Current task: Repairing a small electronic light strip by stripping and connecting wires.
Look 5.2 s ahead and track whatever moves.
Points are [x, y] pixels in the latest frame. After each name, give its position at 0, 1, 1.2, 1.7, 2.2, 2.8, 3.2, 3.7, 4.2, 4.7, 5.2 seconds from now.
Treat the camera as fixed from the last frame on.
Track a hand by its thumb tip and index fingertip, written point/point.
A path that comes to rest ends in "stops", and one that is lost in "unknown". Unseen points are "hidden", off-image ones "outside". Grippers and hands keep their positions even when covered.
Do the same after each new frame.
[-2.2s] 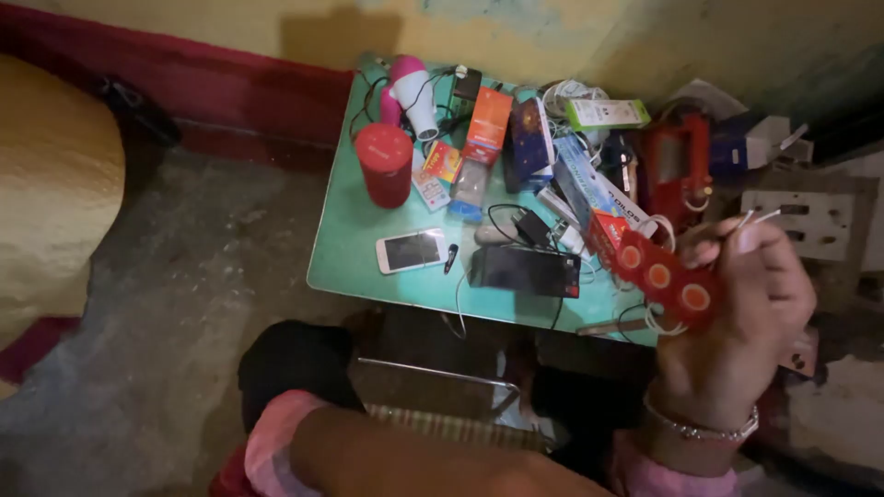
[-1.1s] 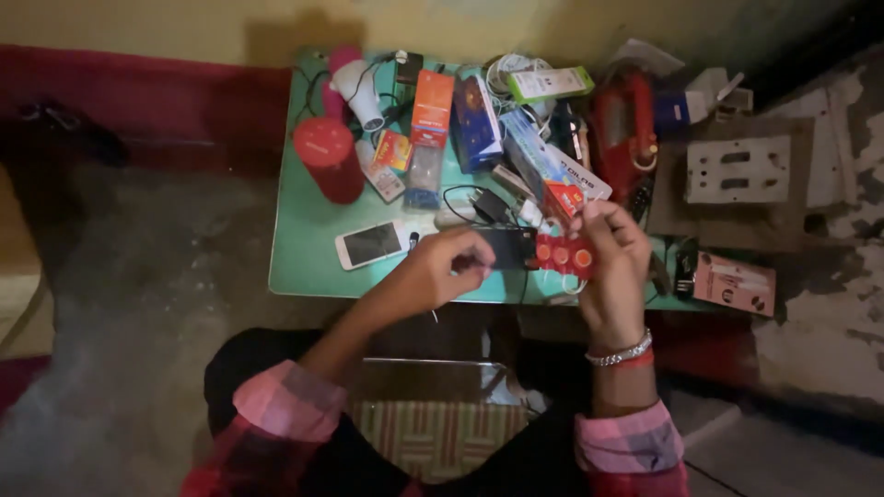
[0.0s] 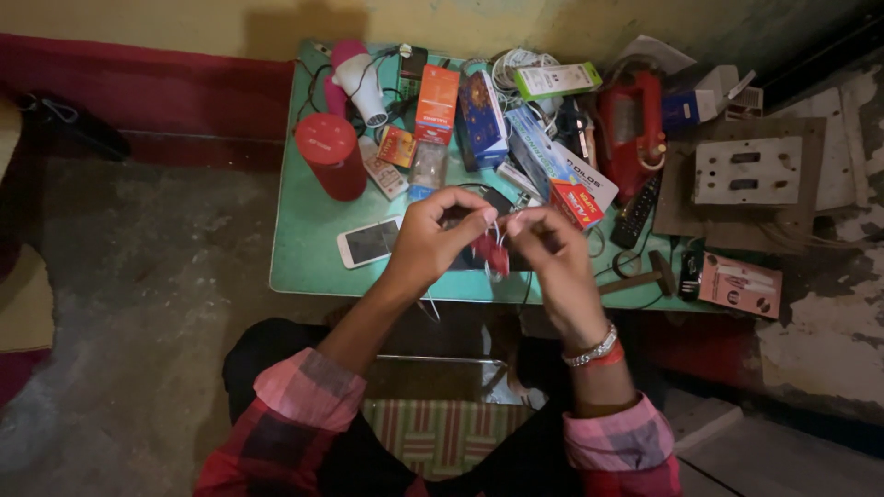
red LED light strip with white wires: [493, 254] [495, 261] [488, 255] [472, 242] [473, 234] [482, 234] [505, 218] [540, 220] [542, 226] [542, 234] [543, 224]
left hand: [490, 218]/[489, 215] [510, 245]/[514, 238] [505, 248]/[518, 235] [524, 293]/[523, 303] [504, 271]/[506, 287] [503, 280]/[506, 282] [503, 246]/[503, 241] [528, 226]/[533, 219] [531, 231]/[529, 223] [511, 230]/[522, 227] [520, 227]/[531, 220]
right hand: [513, 229]/[508, 226] [528, 271]/[528, 267] [531, 271]/[530, 260] [533, 271]/[534, 257] [523, 285]/[532, 264] [521, 268]/[518, 257] [534, 242]/[533, 239] [567, 254]/[560, 249] [551, 259]/[547, 253] [538, 266]/[532, 257] [547, 253]/[542, 247]

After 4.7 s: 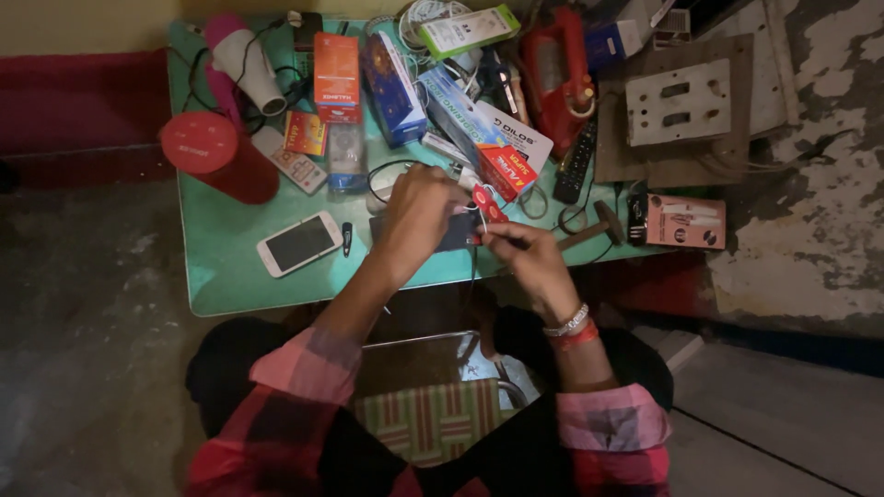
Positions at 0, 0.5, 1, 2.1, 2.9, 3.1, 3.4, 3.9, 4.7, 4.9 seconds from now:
red LED light strip with white wires: [488, 206] [484, 196] [514, 182] [516, 183] [516, 191] [515, 191] [516, 192] [518, 193] [515, 185] [510, 184]
left hand: [454, 207]/[464, 202] [460, 203]/[470, 195] [480, 210]/[479, 203] [471, 208]/[473, 194] [471, 207]/[472, 197] stops
right hand: [490, 239]/[482, 230] [494, 226]/[488, 220] [500, 222]/[501, 216] [488, 232]/[483, 221] [479, 236]/[478, 231] [478, 237]/[478, 231] [475, 239]/[477, 232] [473, 234]/[476, 229] [486, 220]/[491, 207] [497, 220]/[494, 212]

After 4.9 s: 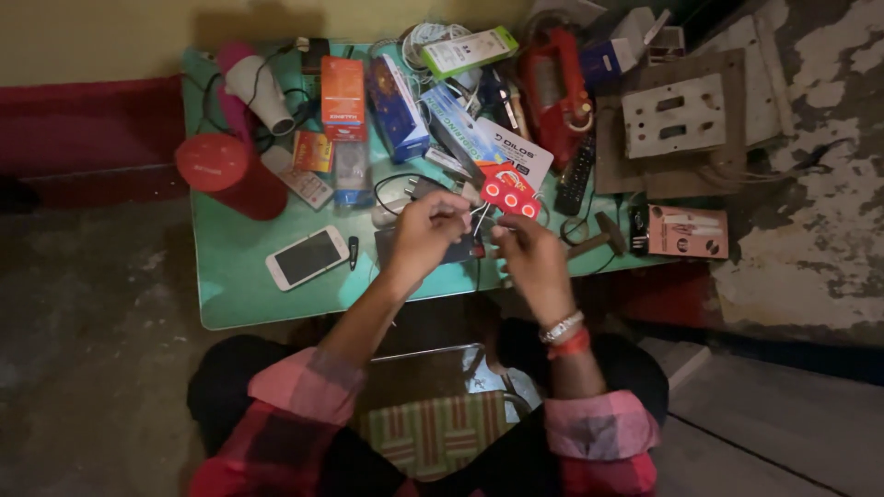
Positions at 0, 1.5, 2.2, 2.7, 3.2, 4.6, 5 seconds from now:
red LED light strip with white wires: [510, 199] [486, 236] [488, 240] [496, 243] [498, 243] [499, 246] [498, 253]
left hand: [466, 220]/[468, 207] [469, 222]/[472, 209] [467, 222]/[470, 208] [466, 223]/[471, 209] [467, 227]/[474, 216] [476, 259]/[474, 229] [477, 259]/[481, 226]
right hand: [497, 234]/[494, 226] [486, 248]/[491, 222] [482, 250]/[488, 232] [480, 250]/[486, 234] [480, 250]/[488, 237] [482, 250]/[487, 236] [504, 252]/[501, 233]

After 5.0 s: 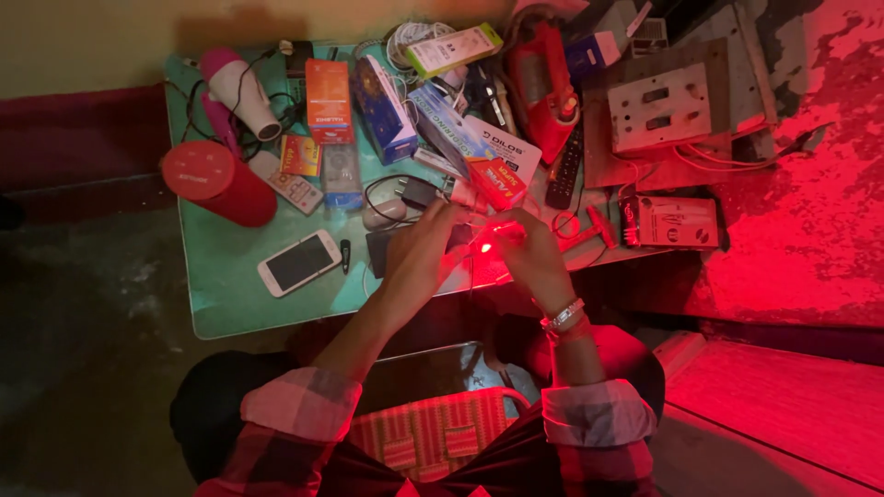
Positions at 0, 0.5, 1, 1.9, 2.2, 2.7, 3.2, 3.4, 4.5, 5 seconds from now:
red LED light strip with white wires: [489, 246] [497, 228] [502, 229] [512, 219] [511, 218] [519, 223] [505, 209] [518, 212] [489, 201] [453, 210]
left hand: [468, 252]/[470, 219] [464, 248]/[470, 212] [465, 240]/[469, 208] [464, 232]/[460, 199] [457, 206]/[458, 200] [478, 245]/[466, 209] [508, 264]/[504, 224] [461, 240]/[453, 200] [446, 239]/[435, 201] [404, 211]/[408, 208]
right hand: [496, 245]/[492, 226] [537, 226]/[537, 216] [533, 229]/[537, 210] [538, 193]/[539, 178] [535, 198]/[531, 186] [545, 207]/[540, 198] [537, 198]/[522, 168] [550, 207]/[533, 167] [515, 185]/[507, 164] [487, 193]/[480, 177]

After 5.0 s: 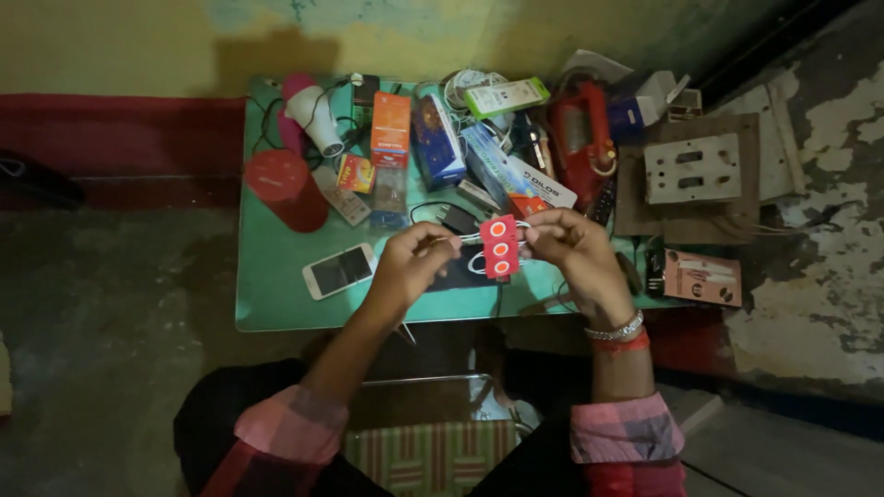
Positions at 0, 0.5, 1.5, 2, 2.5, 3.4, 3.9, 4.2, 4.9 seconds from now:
red LED light strip with white wires: [500, 248] [457, 260] [442, 290] [443, 287] stops
left hand: [455, 244]/[457, 242] [429, 217]/[426, 216] [457, 255]/[459, 241] [462, 257]/[462, 245] [471, 264]/[470, 254] [472, 267]/[468, 264] [469, 265]/[469, 261] [467, 259]/[464, 254] [452, 246]/[447, 239]
right hand: [534, 237]/[528, 222] [531, 219]/[511, 218] [472, 244]/[466, 235] [483, 233]/[477, 230] [485, 231]/[479, 229] [486, 241]/[487, 238] [494, 227]/[483, 228] [517, 212]/[503, 214] [464, 253]/[456, 256]

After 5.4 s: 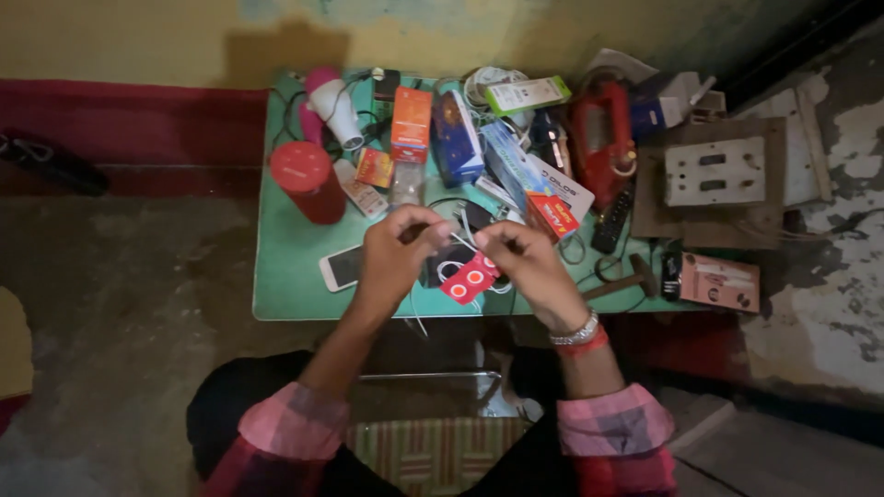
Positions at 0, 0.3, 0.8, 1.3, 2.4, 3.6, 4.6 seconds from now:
red LED light strip with white wires: [472, 277] [461, 277] [473, 273] [474, 285] [473, 310] stops
right hand: [481, 239]/[474, 246] [464, 254]/[458, 255] [479, 249]/[475, 253] [478, 254]/[474, 257] [470, 285]/[467, 287] stops

